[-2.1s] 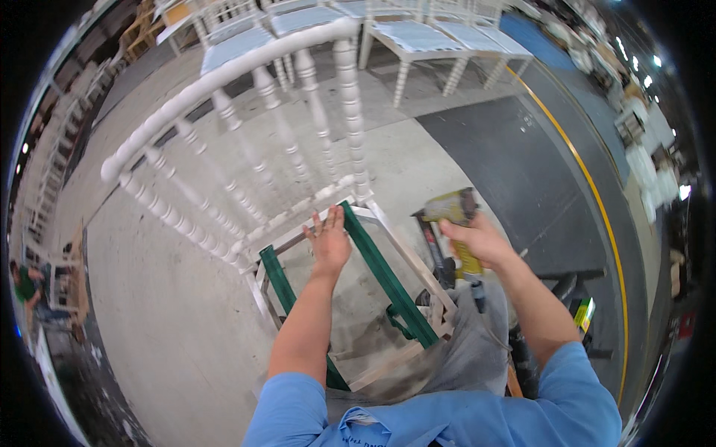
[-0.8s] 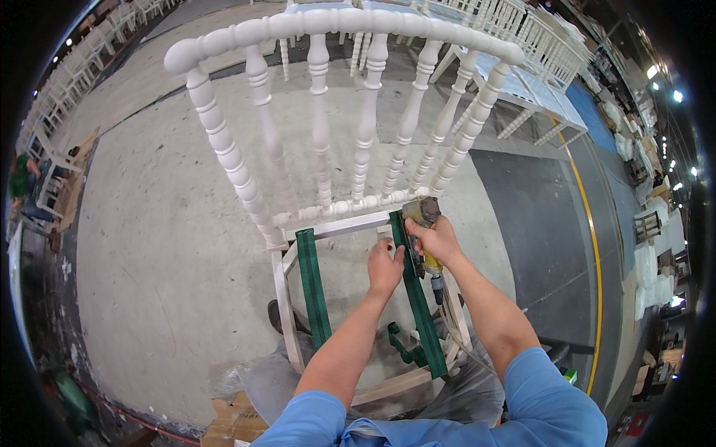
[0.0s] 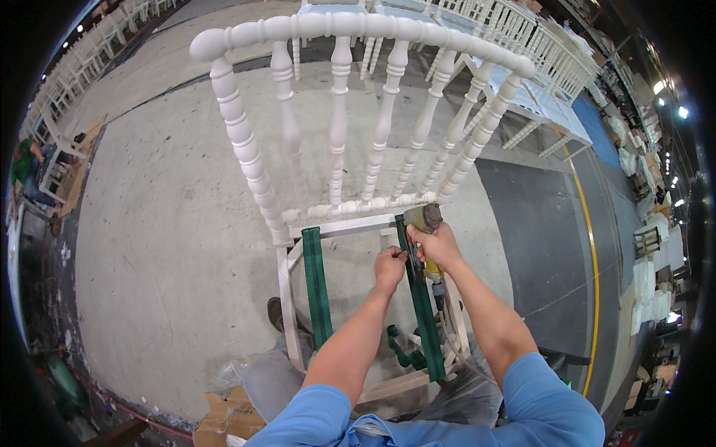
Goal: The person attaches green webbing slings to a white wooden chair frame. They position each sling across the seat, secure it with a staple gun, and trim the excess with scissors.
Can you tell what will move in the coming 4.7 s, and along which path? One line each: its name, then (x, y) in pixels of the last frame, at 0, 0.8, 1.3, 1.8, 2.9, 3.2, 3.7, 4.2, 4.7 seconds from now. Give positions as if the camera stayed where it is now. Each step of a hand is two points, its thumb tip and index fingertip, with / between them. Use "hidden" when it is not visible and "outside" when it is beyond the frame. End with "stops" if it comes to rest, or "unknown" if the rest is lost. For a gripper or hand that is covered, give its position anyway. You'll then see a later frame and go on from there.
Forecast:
yellow pneumatic staple gun: (425, 230) (539, 295) (533, 361) (530, 375) (502, 371) (512, 368) (503, 354) (516, 368) (510, 337)
strip of silver staples: hidden hidden (533, 435) (533, 435) (552, 403) (535, 359) (522, 353) hidden hidden
left hand: (406, 252)/(403, 255) (425, 313)/(416, 304) (523, 386)/(523, 369) (516, 396)/(521, 375) (494, 388)/(499, 368) (512, 407)/(518, 372) (509, 406)/(512, 372) (515, 408)/(520, 384) (489, 401)/(482, 389)
right hand: (408, 227)/(412, 236) (539, 284)/(531, 283) (554, 339)/(534, 331) (528, 355)/(507, 354) (539, 419)/(545, 412) (532, 378)/(531, 368) (515, 378)/(516, 368) (522, 342)/(506, 348) (520, 321)/(500, 330)

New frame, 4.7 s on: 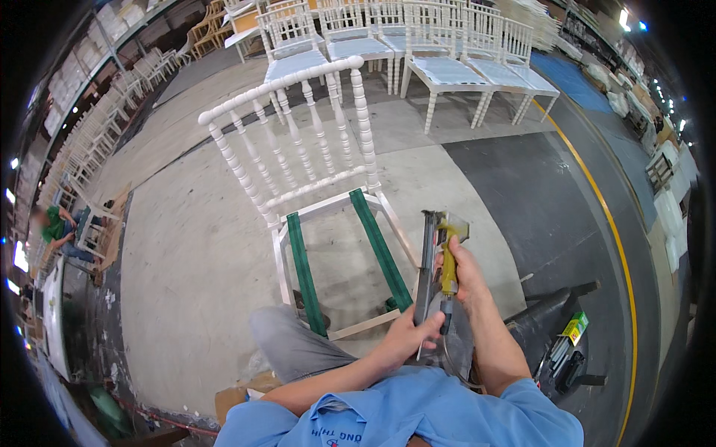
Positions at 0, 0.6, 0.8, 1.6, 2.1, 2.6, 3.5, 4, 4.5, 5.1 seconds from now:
yellow pneumatic staple gun: (443, 248) (415, 242) (405, 220) (367, 191) (369, 191) (482, 197) (536, 345) stops
green webbing sling: (380, 250) (380, 250) (380, 250) (397, 257) (397, 257) (378, 247) (361, 240) (372, 236) stops
left hand: (436, 307)/(437, 304) (402, 266)/(408, 252) (402, 249)/(406, 238) (383, 233)/(381, 239) (383, 232)/(381, 237) (391, 272)/(400, 277) (378, 286)/(389, 287) (410, 301)/(417, 305) (405, 284)/(384, 286) (405, 283)/(384, 287)
right hand: (452, 234)/(440, 249) (418, 247)/(418, 250) (404, 215)/(405, 223) (361, 194)/(368, 199) (362, 195)/(372, 199) (481, 198)/(487, 203) (545, 328)/(549, 331) (390, 282)/(389, 292) (398, 305)/(410, 308) (416, 273)/(394, 279)

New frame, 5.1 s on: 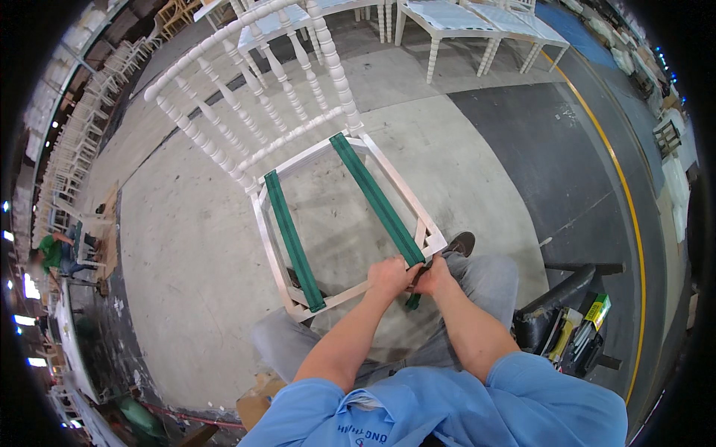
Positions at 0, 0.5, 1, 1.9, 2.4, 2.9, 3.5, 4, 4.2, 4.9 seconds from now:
yellow pneumatic staple gun: (565, 333) (565, 333) (565, 333) (565, 333) (565, 330) (572, 314) (441, 244) (429, 247) (426, 249) (455, 233)
green webbing sling: (378, 201) (372, 205) (356, 222) (373, 213) (364, 198) (375, 195) (387, 190) (388, 189) (387, 187) (380, 190)
left hand: (422, 265)/(399, 268) (418, 269)/(395, 268) (397, 265)/(403, 272) (407, 248)/(410, 252) (404, 223)/(409, 226) (414, 224)/(417, 222) (419, 229)/(422, 231) (422, 230)/(424, 235) (422, 228)/(424, 232) (428, 267)/(425, 260)
right hand: (433, 248)/(408, 256) (423, 262)/(416, 259) (416, 267)/(409, 264) (397, 289)/(393, 297) (569, 333)/(573, 337) (565, 319)/(576, 304) (431, 255)/(441, 251) (425, 259)/(436, 255) (423, 262)/(433, 258) (449, 239)/(457, 241)

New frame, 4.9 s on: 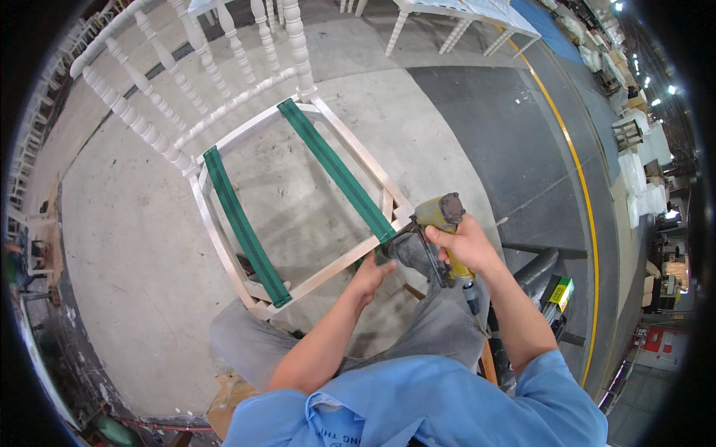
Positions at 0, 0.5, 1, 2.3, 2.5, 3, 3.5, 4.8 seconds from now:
yellow pneumatic staple gun: (441, 228) (424, 232) (409, 232) (553, 327) (543, 326) (537, 324) stops
green webbing sling: (338, 170) (334, 164) (337, 165) (320, 164) (319, 162) (319, 179) (333, 185) (341, 183)
red-handled scissors: (522, 356) (522, 356) (522, 356) (522, 356) (522, 356) (528, 351) (528, 307) (525, 262)
left hand: (394, 254)/(388, 246) (367, 218)/(375, 223) (361, 205)/(372, 210) (357, 241)/(359, 232) (360, 241)/(362, 230) (355, 267)/(345, 251) (363, 245)/(367, 250) (331, 287)/(328, 280)
right hand: (425, 229)/(430, 230) (410, 237)/(416, 236) (400, 241)/(407, 234) (537, 295)/(527, 299) (522, 299)/(520, 309) (513, 362)/(523, 354) (503, 309)/(515, 280) (503, 247)/(515, 228)

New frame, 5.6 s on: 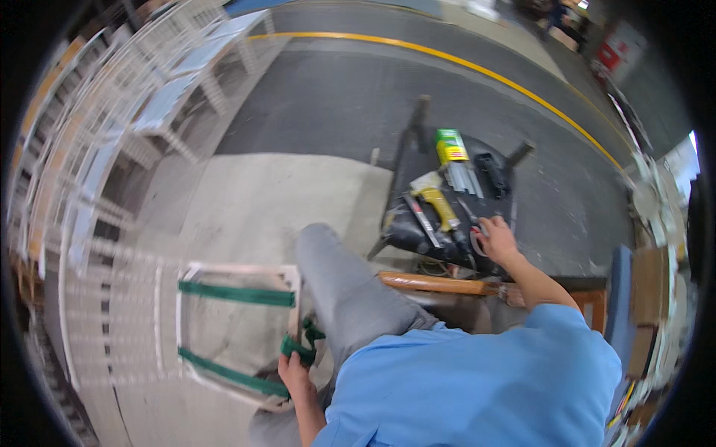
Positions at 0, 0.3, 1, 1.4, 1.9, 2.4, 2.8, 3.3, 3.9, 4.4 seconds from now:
green webbing sling: (302, 344) (254, 338) (244, 377) (251, 375) (239, 371) (231, 365) (238, 345) (228, 324) (231, 321) (234, 322)
red-handled scissors: (477, 230) (470, 244) hidden hidden hidden hidden hidden hidden hidden hidden
left hand: (295, 352)/(293, 343) (238, 345)/(236, 335) (224, 379)/(223, 376) (224, 372)/(223, 367) (221, 368)/(219, 364) (211, 360)/(207, 360) (203, 335)/(198, 335) (203, 326)/(190, 325) (204, 318)/(187, 317) (203, 318)/(185, 316)
right hand: (480, 234)/(481, 218) (363, 243)/(355, 230) (222, 367)/(216, 363) (223, 362)/(215, 359) (217, 359)/(207, 359) (209, 348)/(202, 348) (200, 325)/(198, 324) (186, 308)/(189, 307) (200, 280)/(198, 276) (442, 200)/(446, 195)

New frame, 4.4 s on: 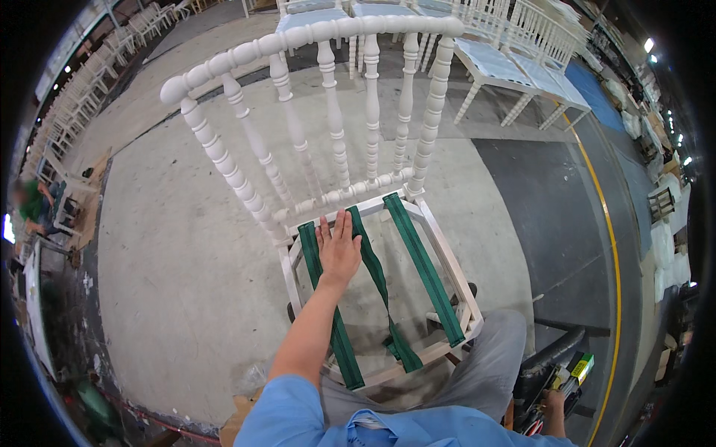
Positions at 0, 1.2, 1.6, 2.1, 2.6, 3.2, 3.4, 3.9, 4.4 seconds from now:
yellow pneumatic staple gun: hidden (549, 289) (386, 224) (375, 220) (371, 221) (367, 222) (368, 225) (375, 222) (598, 321)
left hand: (358, 237)/(347, 212) (360, 238)/(349, 211) (362, 236)/(350, 210) (362, 235)/(351, 211) (362, 232)/(361, 237) (361, 234)/(361, 239) (361, 233)/(361, 239) (364, 229)/(364, 234) (372, 247)/(382, 251)
right hand: (547, 387)/(549, 387) (547, 282)/(547, 266) (371, 219)/(377, 225) (360, 216)/(368, 222) (358, 218)/(367, 228) (352, 222)/(362, 229) (354, 224)/(363, 229) (360, 218)/(368, 225) (599, 300)/(592, 300)

